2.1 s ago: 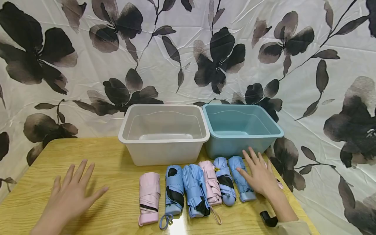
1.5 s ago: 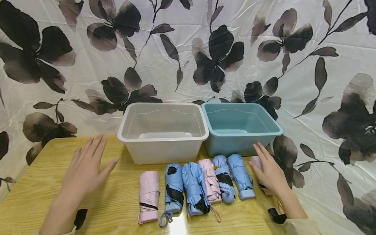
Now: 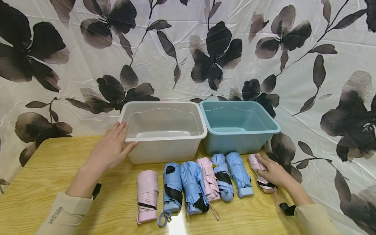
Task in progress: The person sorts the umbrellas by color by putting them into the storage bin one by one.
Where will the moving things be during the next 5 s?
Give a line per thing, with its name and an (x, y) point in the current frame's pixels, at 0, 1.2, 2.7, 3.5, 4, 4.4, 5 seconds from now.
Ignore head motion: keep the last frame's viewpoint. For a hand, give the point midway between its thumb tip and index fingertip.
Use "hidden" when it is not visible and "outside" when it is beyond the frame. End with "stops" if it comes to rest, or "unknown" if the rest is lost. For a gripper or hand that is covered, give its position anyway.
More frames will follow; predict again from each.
pink folded umbrella with black trim: (262, 173) (263, 136) (213, 124) hidden hidden hidden hidden
right hand: (249, 162) (256, 125) (201, 118) (201, 127) (201, 124) (202, 121) (218, 117)

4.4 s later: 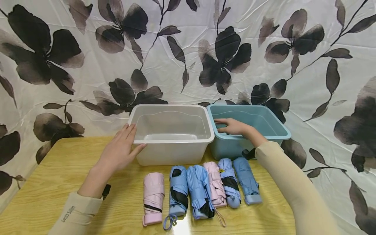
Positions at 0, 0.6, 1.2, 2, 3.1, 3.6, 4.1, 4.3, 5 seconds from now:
plain blue folded umbrella: (247, 180) (247, 180) (247, 180) (246, 180) (248, 177) (249, 170) (238, 153) (233, 147) (209, 126)
right hand: (209, 124) (226, 121) (245, 146) (234, 165) (240, 161) (243, 154) (233, 138) (228, 132) (205, 111)

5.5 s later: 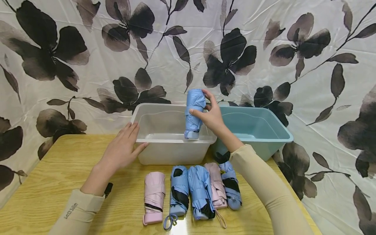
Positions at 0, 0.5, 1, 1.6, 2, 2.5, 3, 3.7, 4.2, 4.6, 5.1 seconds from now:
plain blue folded umbrella: (194, 114) (175, 118) (168, 124) (167, 131) (167, 132) (169, 134) (173, 135) stops
right hand: (191, 100) (171, 105) (162, 116) (162, 126) (162, 129) (161, 133) (161, 129) (170, 121) (195, 123) (225, 139) (231, 163)

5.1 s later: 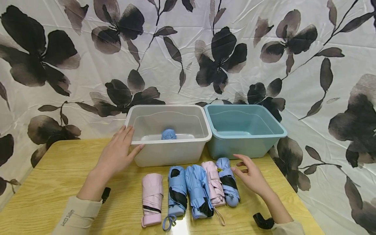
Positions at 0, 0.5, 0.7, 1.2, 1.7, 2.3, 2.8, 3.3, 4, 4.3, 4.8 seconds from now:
blue folded umbrella with black band: (228, 181) (228, 181) (228, 181) (228, 181) (229, 180) (232, 175) (227, 165) (220, 147) (192, 118) (180, 112) (166, 116)
right hand: (226, 160) (219, 166) (217, 165) (217, 165) (221, 164) (226, 160) (225, 151) (220, 134) (192, 105) (180, 98) (163, 102)

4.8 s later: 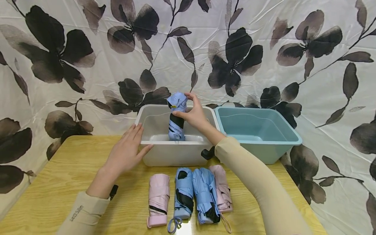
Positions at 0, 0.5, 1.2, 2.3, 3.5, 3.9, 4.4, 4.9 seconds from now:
blue folded umbrella with black band: (177, 117) (168, 124) (163, 130) (162, 135) stops
right hand: (174, 102) (163, 114) (159, 127) (157, 131) (172, 123) (189, 126) (212, 145) (219, 169)

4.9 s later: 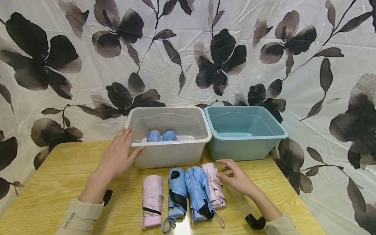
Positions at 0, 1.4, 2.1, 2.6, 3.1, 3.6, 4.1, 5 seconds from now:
pale pink folded umbrella: (214, 185) (215, 183) (220, 171) (230, 152) (244, 126) (247, 108) (236, 120) (231, 133)
right hand: (210, 167) (208, 170) (214, 160) (227, 142) (245, 116) (245, 98) (230, 112) (225, 132)

